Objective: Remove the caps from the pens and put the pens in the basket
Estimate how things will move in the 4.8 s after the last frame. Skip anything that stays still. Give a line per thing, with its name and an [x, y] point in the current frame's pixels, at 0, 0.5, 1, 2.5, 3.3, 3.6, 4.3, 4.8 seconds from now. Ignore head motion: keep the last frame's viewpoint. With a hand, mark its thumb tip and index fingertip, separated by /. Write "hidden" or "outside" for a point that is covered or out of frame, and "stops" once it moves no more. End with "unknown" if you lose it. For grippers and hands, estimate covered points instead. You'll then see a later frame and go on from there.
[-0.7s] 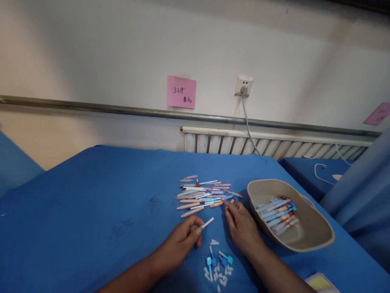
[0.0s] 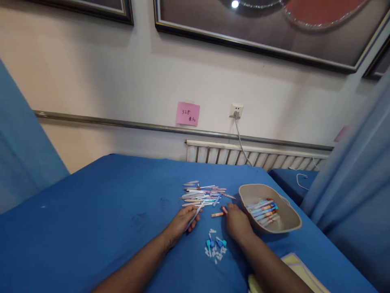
light blue pen body: [192, 220] [199, 221] [201, 219] [198, 223] [199, 221] [199, 222] [201, 220] [200, 218]
white pen refill: [199, 209] [207, 216] [208, 216] hidden hidden hidden hidden hidden
orange patterned pen barrel: [224, 209] [220, 208] [216, 209] [213, 220] [214, 220] [211, 221] [212, 218] [214, 215]
left hand: [199, 209]/[202, 212] [205, 220]/[206, 221] [206, 219]/[207, 221] [206, 225]/[207, 221] [205, 224]/[207, 219] [205, 225]/[208, 221] [205, 221]/[208, 218] [206, 219]/[207, 212]
right hand: [229, 212]/[225, 208] [221, 206]/[221, 200] [216, 208]/[216, 201] [207, 222]/[211, 225] [207, 222]/[209, 222] [208, 219]/[212, 228] [215, 208]/[211, 216] [208, 218]/[209, 217]

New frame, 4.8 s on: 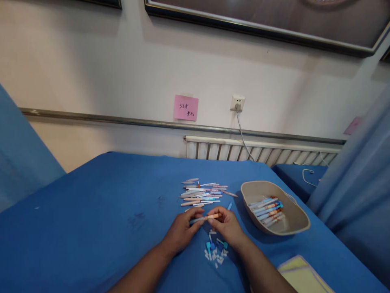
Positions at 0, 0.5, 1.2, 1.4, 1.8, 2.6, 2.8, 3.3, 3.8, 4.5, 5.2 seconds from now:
orange patterned pen barrel: [213, 216] [214, 221] [202, 206] [203, 207] [203, 207] [205, 208] [204, 208] [206, 210] [208, 213] stops
blue push-button pen cap: [208, 246] [208, 246] hidden hidden hidden [204, 236] [205, 224] [221, 202] [219, 205] stops
left hand: [205, 220]/[207, 213] [206, 228]/[211, 214] [201, 211]/[203, 207] [202, 213]/[203, 210] [202, 214]/[203, 210] [203, 216]/[205, 212] [203, 215]/[205, 212] [205, 217]/[206, 216] [206, 218]/[209, 220] stops
right hand: [208, 219]/[209, 218] [205, 222]/[210, 225] [208, 247]/[208, 243] [209, 249]/[205, 245] [208, 247]/[203, 246] [207, 241]/[202, 236] [207, 227]/[201, 222] [223, 202]/[222, 200] [221, 204]/[221, 202] [217, 208]/[218, 204] [218, 207]/[220, 207]

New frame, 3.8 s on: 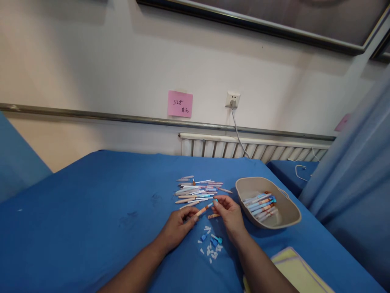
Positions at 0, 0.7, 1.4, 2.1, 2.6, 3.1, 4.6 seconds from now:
right hand: [215, 202]/[215, 199] [211, 206]/[212, 202] [212, 205]/[214, 205] [210, 205]/[214, 208] [201, 217]/[206, 224] [215, 201]/[212, 206] [216, 199]/[212, 202]

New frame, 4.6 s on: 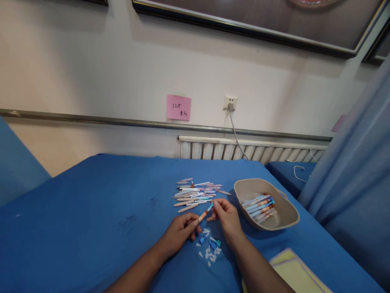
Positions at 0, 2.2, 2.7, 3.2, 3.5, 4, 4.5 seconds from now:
orange patterned pen barrel: [204, 215] [264, 191] hidden hidden hidden hidden hidden
left hand: [202, 221]/[202, 226] [264, 193]/[260, 195] [263, 194]/[261, 193] [222, 208]/[220, 209] [192, 210]/[190, 209] [188, 207]/[188, 208] [188, 212]/[190, 208]

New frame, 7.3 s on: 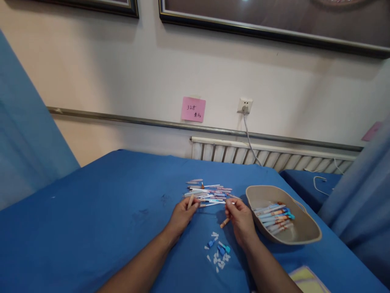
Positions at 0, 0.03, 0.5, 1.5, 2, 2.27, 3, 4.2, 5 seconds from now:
pale pink pen body: [191, 201] [191, 201] [192, 203] [193, 204] [193, 204] [193, 204] [194, 204] [196, 202] [200, 206]
right hand: [228, 201]/[226, 203] [228, 201]/[226, 203] [228, 201]/[227, 204] [228, 201]/[227, 205] [228, 201]/[227, 205] [228, 201]/[227, 205] [226, 202]/[226, 205] [223, 206]/[222, 210] [221, 207]/[222, 211]

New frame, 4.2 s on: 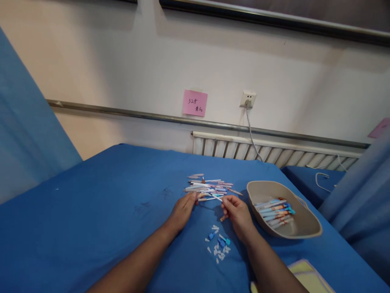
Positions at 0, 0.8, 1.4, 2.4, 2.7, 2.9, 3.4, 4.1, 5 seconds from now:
pale pink pen body: [197, 196] [200, 199] [204, 210] [203, 204] [203, 208] [203, 208] [203, 209] [203, 209] [206, 214]
white pen refill: [216, 197] [215, 200] [212, 210] [213, 198] [215, 201] [215, 201] [216, 203] [214, 204] hidden
orange patterned pen barrel: [224, 218] [224, 218] hidden [225, 217] [227, 210] [230, 200] [229, 197] [225, 200] [220, 212]
left hand: [197, 193]/[205, 197] [203, 200]/[207, 199] [211, 211]/[214, 211] [207, 204]/[210, 203] [208, 207]/[212, 207] [209, 208]/[212, 208] [209, 209]/[212, 211] [209, 209]/[214, 211] [212, 215]/[215, 214]
right hand: [224, 200]/[223, 204] [221, 201]/[222, 205] [220, 203]/[213, 195] [225, 213]/[229, 212] [224, 205]/[223, 201] [229, 194]/[229, 191] [234, 192]/[233, 191] [224, 199]/[224, 197] [215, 213]/[215, 217]

